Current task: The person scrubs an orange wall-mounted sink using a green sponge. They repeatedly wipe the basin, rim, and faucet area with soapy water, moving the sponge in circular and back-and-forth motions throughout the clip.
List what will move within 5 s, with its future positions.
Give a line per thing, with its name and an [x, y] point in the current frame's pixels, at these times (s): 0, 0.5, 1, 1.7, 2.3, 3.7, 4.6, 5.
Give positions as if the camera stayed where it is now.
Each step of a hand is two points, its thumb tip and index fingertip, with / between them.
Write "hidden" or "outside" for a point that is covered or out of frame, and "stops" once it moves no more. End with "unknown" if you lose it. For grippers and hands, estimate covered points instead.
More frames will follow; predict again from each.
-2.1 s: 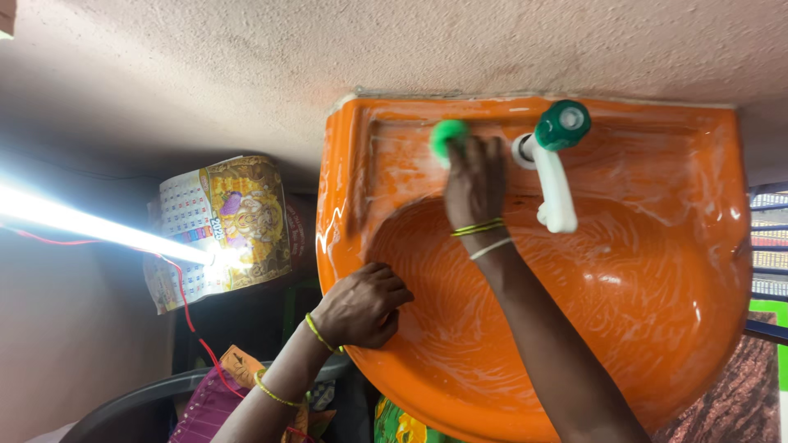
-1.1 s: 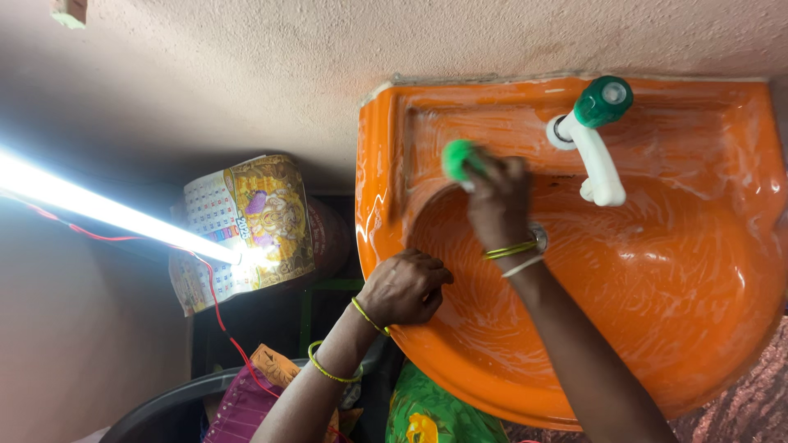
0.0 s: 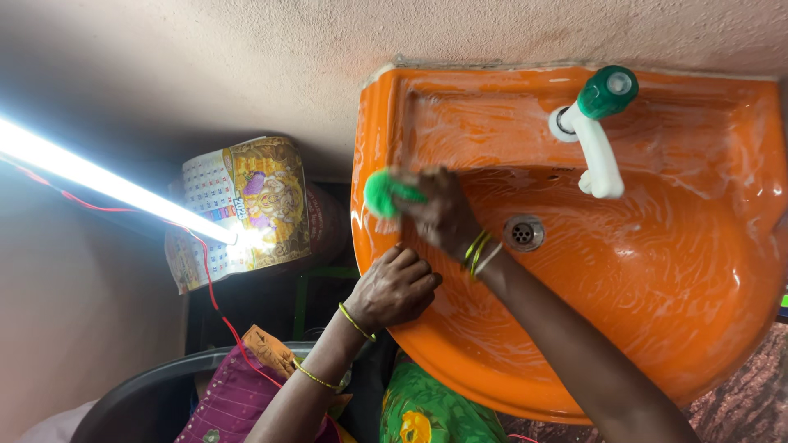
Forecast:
green scrubbing sponge: [385, 193] [412, 185] [503, 162] [430, 158] [488, 114] [420, 133] [491, 103] [517, 84]
left hand: [432, 293]/[435, 282] [425, 276]/[439, 240] [432, 272]/[438, 265] [423, 270]/[435, 253] [425, 267]/[436, 245] [425, 264]/[432, 253] stops
right hand: [406, 206]/[382, 196] [456, 187]/[433, 174] [521, 186]/[504, 163] [463, 173]/[445, 152] [490, 134]/[479, 106] [431, 162]/[412, 144] [485, 125]/[494, 87] [514, 114]/[502, 77]

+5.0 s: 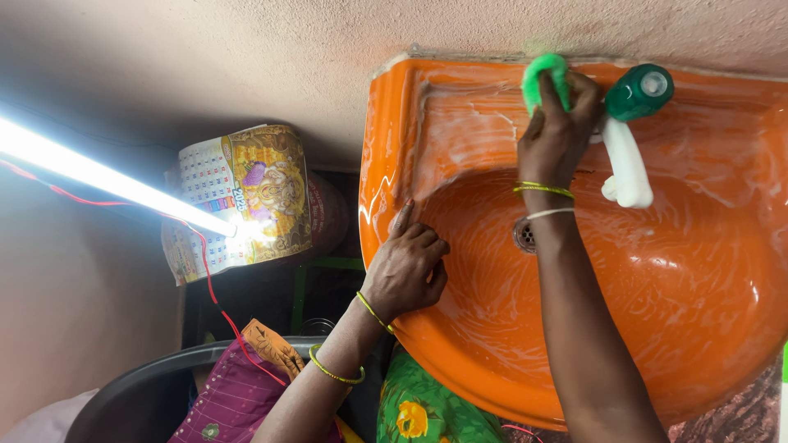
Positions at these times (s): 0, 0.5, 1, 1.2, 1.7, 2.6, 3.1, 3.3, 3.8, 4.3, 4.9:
green scrubbing sponge: [545, 80] [415, 158] [433, 154] [441, 107] [455, 114] [578, 154] [694, 171] [635, 154] [721, 141] [740, 148] [733, 180]
left hand: [440, 267]/[442, 259] [442, 270]/[444, 262] [439, 269]/[438, 262] [439, 270]/[436, 265] [442, 269]/[439, 264] [445, 260]/[445, 249] [569, 245]/[580, 194] [589, 242]/[608, 197] [606, 221]/[622, 175] [611, 218]/[631, 169] [665, 215]/[676, 176]
right hand: [539, 112]/[530, 72] [430, 172]/[417, 147] [449, 183]/[430, 158] [464, 141]/[452, 102] [471, 153]/[465, 113] [569, 184]/[582, 151] [653, 196]/[677, 167] [630, 195]/[642, 164] [708, 154]/[709, 132] [746, 180]/[732, 168] [729, 198]/[731, 174]

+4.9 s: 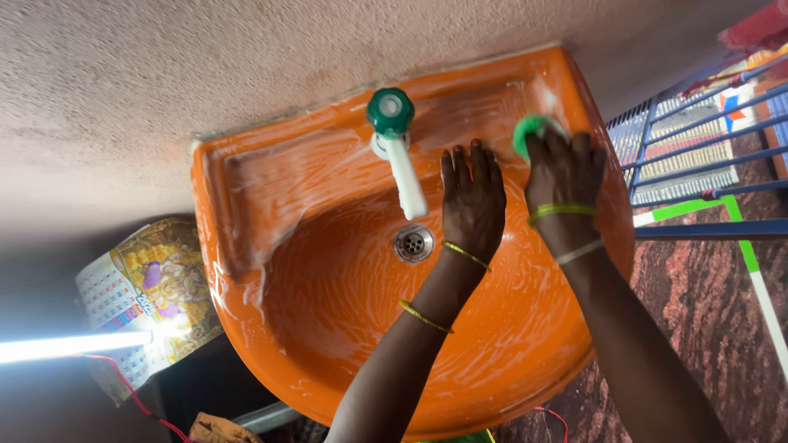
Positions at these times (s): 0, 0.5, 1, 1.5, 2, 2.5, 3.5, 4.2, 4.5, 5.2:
green scrubbing sponge: [529, 135] [526, 126] [563, 127] [536, 99] [521, 88] [567, 111] [517, 67] [493, 72] [423, 116] [433, 118]
left hand: [489, 187]/[483, 150] [494, 174]/[488, 139] [496, 170]/[500, 131] [497, 168]/[505, 133] [496, 167]/[493, 131] [501, 163]/[526, 124] [506, 168]/[513, 138] [475, 193]/[484, 154] [437, 224]/[432, 179] [383, 195]/[385, 167]
right hand: [534, 151]/[526, 130] [533, 153]/[527, 133] [562, 153]/[560, 134] [546, 120]/[531, 110] [530, 110]/[523, 104] [570, 112]/[559, 106] [518, 96]/[504, 78] [507, 75]/[500, 63] [445, 149]/[432, 129] [440, 136]/[425, 124]

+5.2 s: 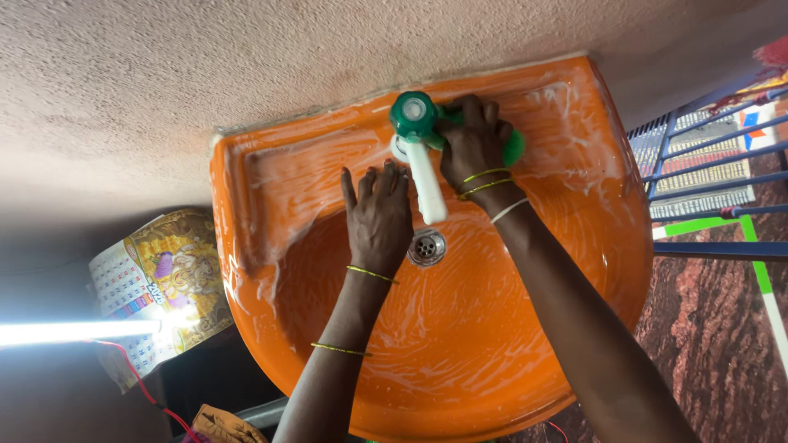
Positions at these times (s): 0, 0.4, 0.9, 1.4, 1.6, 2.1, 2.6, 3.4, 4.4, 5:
green scrubbing sponge: [451, 123] [455, 152] [411, 174] [353, 177] [362, 147] [291, 167] [261, 170] [294, 191] [293, 218] [265, 210]
left hand: [397, 198]/[401, 171] [403, 198]/[403, 167] [386, 200]/[395, 173] [307, 232]/[312, 206] [299, 244]/[305, 223] [287, 257]/[298, 224] [286, 261]/[293, 240] [301, 312]/[299, 301] stops
right hand: [457, 141]/[443, 129] [474, 178]/[465, 157] [441, 194]/[444, 167] [369, 201]/[362, 172] [366, 166]/[368, 142] [314, 182]/[300, 161] [284, 177]/[275, 166] [311, 213]/[288, 205] [301, 224]/[292, 211] [288, 235]/[273, 218]

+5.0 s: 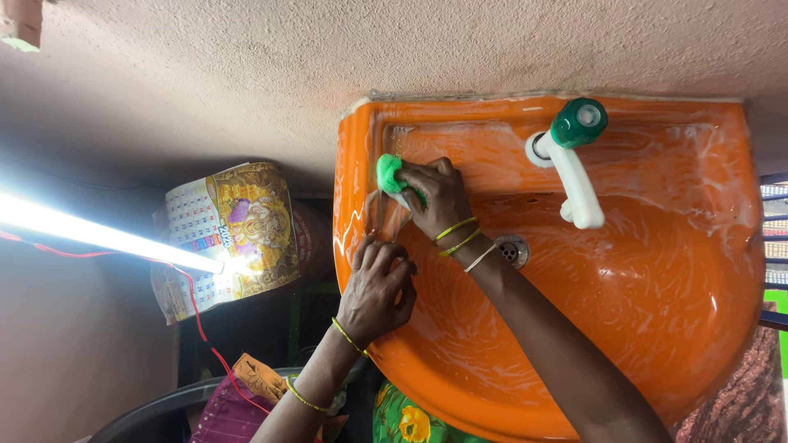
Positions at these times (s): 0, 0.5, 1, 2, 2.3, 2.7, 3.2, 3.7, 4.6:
green scrubbing sponge: [393, 175] [375, 176] [409, 110] [467, 137] [406, 138] [478, 147] [415, 140] [396, 140] [369, 115]
right hand: [407, 205]/[398, 185] [386, 187]/[377, 165] [433, 130]/[413, 112] [470, 159]/[465, 136] [412, 165]/[412, 144] [473, 164]/[480, 139] [429, 144]/[421, 129] [402, 161]/[397, 140] [386, 146]/[365, 128]

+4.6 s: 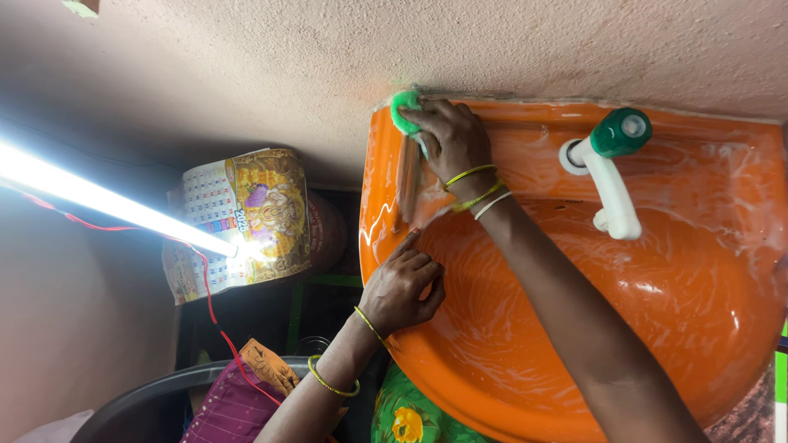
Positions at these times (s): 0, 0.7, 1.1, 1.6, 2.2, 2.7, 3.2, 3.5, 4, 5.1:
green scrubbing sponge: [406, 112] [389, 148] [394, 230] [444, 193] [463, 184] [426, 193] [523, 146] [433, 143] [442, 199] [423, 192]
right hand: [419, 144]/[401, 124] [407, 155]/[387, 152] [415, 234]/[395, 230] [449, 224]/[439, 201] [469, 210]/[459, 190] [429, 213]/[426, 188] [520, 170]/[515, 151] [428, 180]/[429, 157] [466, 217]/[452, 197] [420, 195]/[426, 174]

